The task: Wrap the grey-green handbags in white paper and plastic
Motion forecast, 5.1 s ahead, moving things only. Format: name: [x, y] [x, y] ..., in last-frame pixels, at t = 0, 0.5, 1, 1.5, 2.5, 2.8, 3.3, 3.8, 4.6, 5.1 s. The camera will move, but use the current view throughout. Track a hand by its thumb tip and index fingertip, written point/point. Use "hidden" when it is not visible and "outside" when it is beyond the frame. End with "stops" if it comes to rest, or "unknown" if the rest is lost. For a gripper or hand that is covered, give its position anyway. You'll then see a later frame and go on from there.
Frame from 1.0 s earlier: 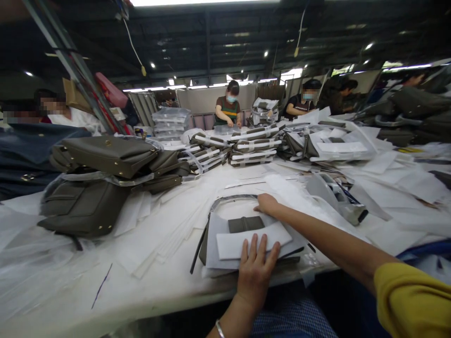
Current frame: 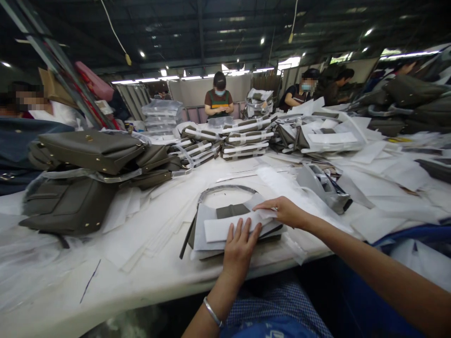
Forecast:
clear plastic strip: [264, 215] [262, 215] [273, 233] [285, 249] [260, 209] [263, 214] [273, 241] [271, 239] [266, 222] [265, 223]
left hand: [254, 239]/[260, 225] [248, 235]/[260, 218] [249, 237]/[261, 220] [250, 237]/[261, 220] [257, 236]/[263, 223] [256, 236]/[262, 222] [253, 236]/[261, 220] [253, 236]/[263, 222] [252, 234]/[262, 221] [263, 234]/[266, 220]
right hand: [260, 212]/[252, 211] [277, 230]/[263, 222] [288, 243]/[281, 237] [294, 262]/[288, 265] [258, 211]/[251, 211] [272, 237]/[258, 221] [275, 234]/[268, 234] [251, 211]/[244, 204] [266, 234]/[255, 212] [266, 235]/[255, 213]

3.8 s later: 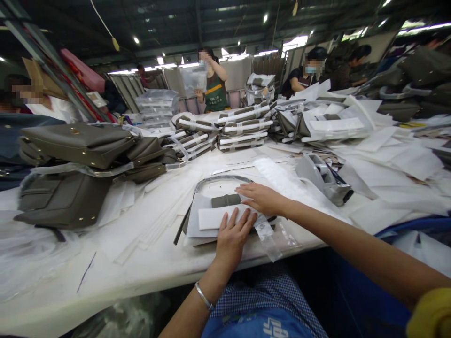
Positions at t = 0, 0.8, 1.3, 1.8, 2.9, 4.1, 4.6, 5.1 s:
clear plastic strip: [264, 232] [260, 215] [260, 216] [268, 243] [274, 269] [259, 217] [260, 212] [260, 212]
left hand: [246, 229]/[256, 214] [245, 226]/[256, 213] [256, 227]/[260, 213] [254, 226]/[260, 213] [253, 228]/[260, 215] [251, 227]/[258, 217] [247, 227]/[257, 215] [246, 227]/[257, 216]
right hand: [244, 204]/[237, 197] [259, 227]/[249, 205] [260, 228]/[249, 206] [282, 263]/[271, 245] [277, 272]/[263, 268] [250, 209]/[251, 210] [329, 167]/[329, 169] [334, 160]/[333, 165]

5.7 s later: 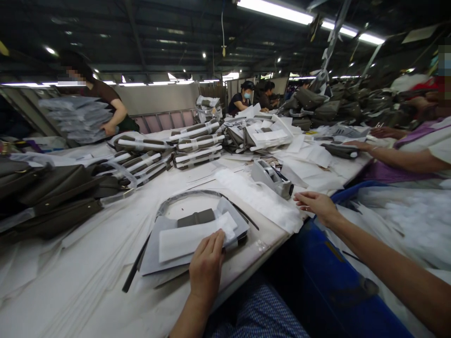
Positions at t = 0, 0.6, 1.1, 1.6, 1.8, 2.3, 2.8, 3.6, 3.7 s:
left hand: [215, 249]/[224, 231] [220, 248]/[224, 232] [223, 246]/[223, 233] [222, 245]/[224, 232] [223, 244]/[225, 231] [224, 245]/[226, 235] [224, 245]/[226, 235] [222, 248]/[227, 235] [221, 248]/[227, 236]
right hand: [295, 193]/[295, 197] [292, 209]/[287, 208] [228, 233]/[232, 228] [225, 232]/[224, 226] [224, 229]/[222, 226] [219, 228]/[218, 219] [214, 212]/[214, 207] [212, 216]/[206, 206] [214, 218]/[208, 208]

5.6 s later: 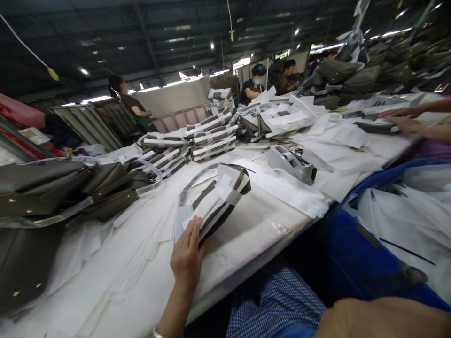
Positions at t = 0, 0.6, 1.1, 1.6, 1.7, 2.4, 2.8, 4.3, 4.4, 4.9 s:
grey-green handbag with white paper and foam pad: [213, 203] [211, 200] [209, 199] [210, 197] [215, 197] [238, 220] [239, 225] [248, 218] stops
clear plastic strip: [227, 192] [225, 190] [222, 188] [225, 181] [232, 180] [260, 197] hidden [271, 206] [271, 207] [267, 201]
clear plastic strip: hidden [272, 186] [258, 204] [240, 240] [242, 250] [215, 205] [217, 201] [239, 253] [240, 255] [233, 242]
left hand: [199, 236]/[197, 220] [198, 236]/[194, 219] [195, 235]/[191, 218] [198, 230]/[197, 212] [202, 227]/[203, 208] [239, 247]/[245, 232] [244, 254]/[250, 240] [237, 262]/[237, 250] [236, 263]/[235, 251] [234, 261]/[238, 244]

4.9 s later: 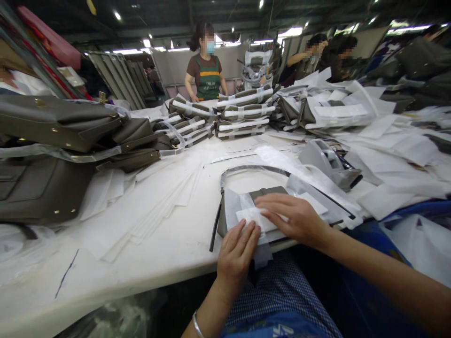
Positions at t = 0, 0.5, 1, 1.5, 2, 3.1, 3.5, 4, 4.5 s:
clear plastic strip: [304, 196] [302, 199] [306, 203] [310, 205] [310, 205] [311, 207] [313, 208] [307, 204] [299, 199]
clear plastic strip: [256, 226] [259, 237] [262, 248] [263, 244] [260, 241] [269, 274] [275, 284] [262, 240] [250, 221]
left hand: [251, 244]/[260, 229] [253, 245]/[262, 231] [254, 244]/[261, 230] [258, 244]/[261, 229] [257, 253]/[261, 226] [254, 244]/[264, 229] [253, 242]/[263, 229] [251, 243]/[258, 230] [248, 242]/[252, 232]

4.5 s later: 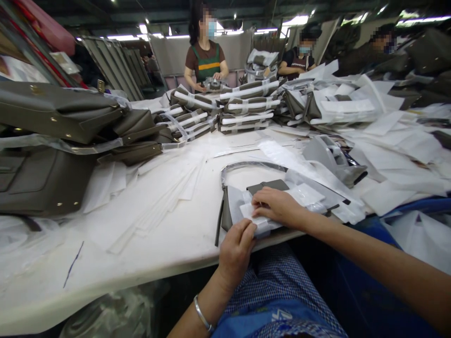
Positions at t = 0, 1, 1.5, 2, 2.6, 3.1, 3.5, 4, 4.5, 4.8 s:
grey-green handbag with white paper and foam pad: [273, 202] [274, 203] [273, 201] [274, 203] [272, 202] [272, 210] [271, 211] [273, 205] [272, 203] [272, 209]
clear plastic strip: [306, 194] [312, 197] [310, 196] [311, 197] [309, 196] [311, 211] [311, 210] [311, 206] [312, 206] [314, 213]
left hand: [253, 235]/[257, 226] [247, 235]/[258, 217] [245, 234]/[257, 217] [248, 234]/[257, 217] [247, 235]/[258, 219] [250, 236]/[256, 219] [250, 234]/[253, 222] stops
right hand: [253, 212]/[256, 211] [344, 148]/[341, 156] unknown

